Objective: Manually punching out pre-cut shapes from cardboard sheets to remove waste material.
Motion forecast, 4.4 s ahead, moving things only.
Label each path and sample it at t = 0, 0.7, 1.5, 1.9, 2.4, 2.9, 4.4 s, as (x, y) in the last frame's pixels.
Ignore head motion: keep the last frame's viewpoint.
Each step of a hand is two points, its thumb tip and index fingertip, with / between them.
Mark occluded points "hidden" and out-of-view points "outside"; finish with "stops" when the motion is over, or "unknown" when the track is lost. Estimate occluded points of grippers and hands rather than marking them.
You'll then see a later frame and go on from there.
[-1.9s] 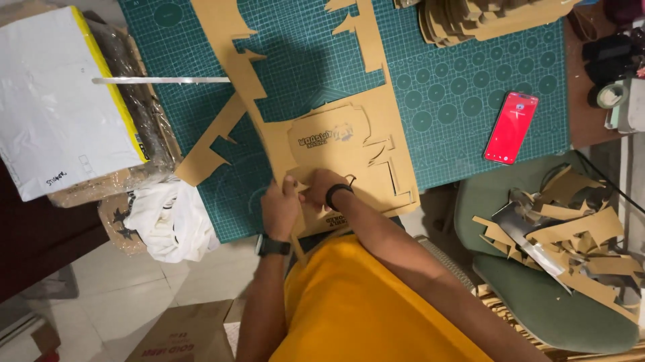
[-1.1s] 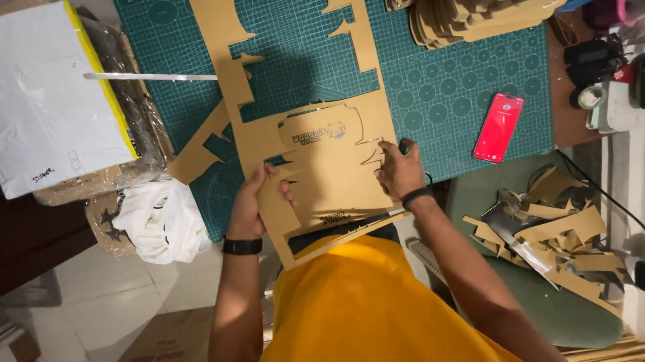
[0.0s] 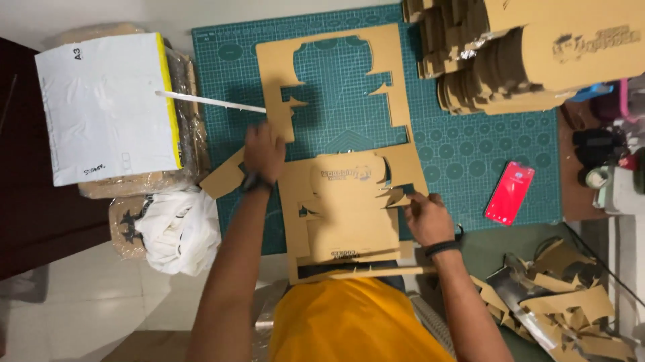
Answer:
brown cardboard sheet frame with cut-out holes: (343, 151) (342, 151) (295, 215) (294, 308) outside outside outside
left hand: (281, 136)/(270, 121) (287, 109)/(278, 103) (242, 224)/(242, 216) outside outside outside outside
right hand: (410, 207)/(408, 196) (411, 215)/(409, 202) (415, 266)/(408, 248) (393, 274)/(376, 266) (231, 324)/(217, 319) outside outside

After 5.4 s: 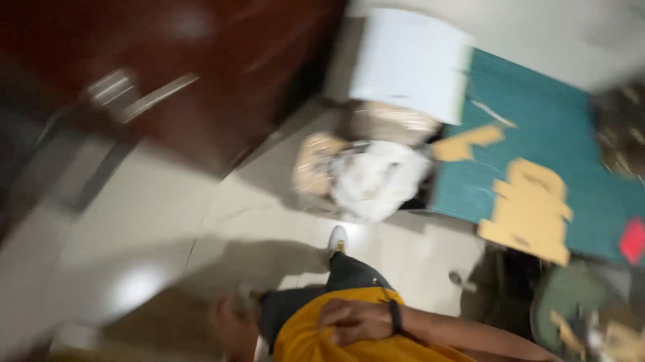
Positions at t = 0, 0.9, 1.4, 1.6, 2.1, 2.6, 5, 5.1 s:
printed die-cut cardboard box blank: (529, 212) (529, 212) (521, 189) (536, 184) outside outside hidden hidden
smartphone with red screen: (633, 241) (633, 241) (633, 241) (633, 241) (633, 241) (633, 241) hidden (417, 173)
left hand: (246, 301)/(229, 293) (335, 216)/(330, 211) (484, 211)/(481, 224) (517, 206)/(505, 201) outside outside (470, 278)/(468, 293) (444, 284)/(442, 294)
right hand: (333, 340)/(324, 338) (498, 246)/(497, 242) (557, 218)/(560, 216) (550, 221)/(551, 218) outside outside unknown

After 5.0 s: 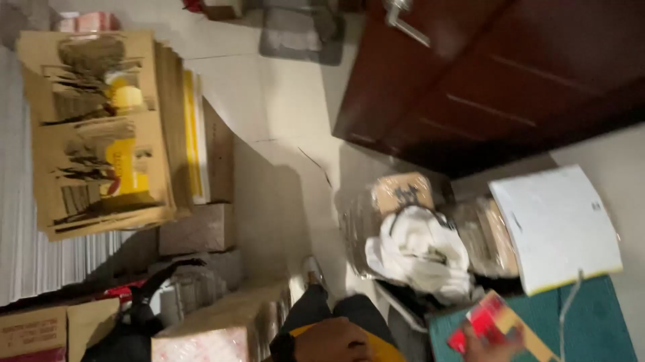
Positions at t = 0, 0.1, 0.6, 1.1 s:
smartphone with red screen: hidden (444, 268) (308, 73) outside
left hand: (376, 351)/(358, 360) (359, 322)/(345, 330) (297, 141)/(291, 152) (278, 12)/(275, 18)

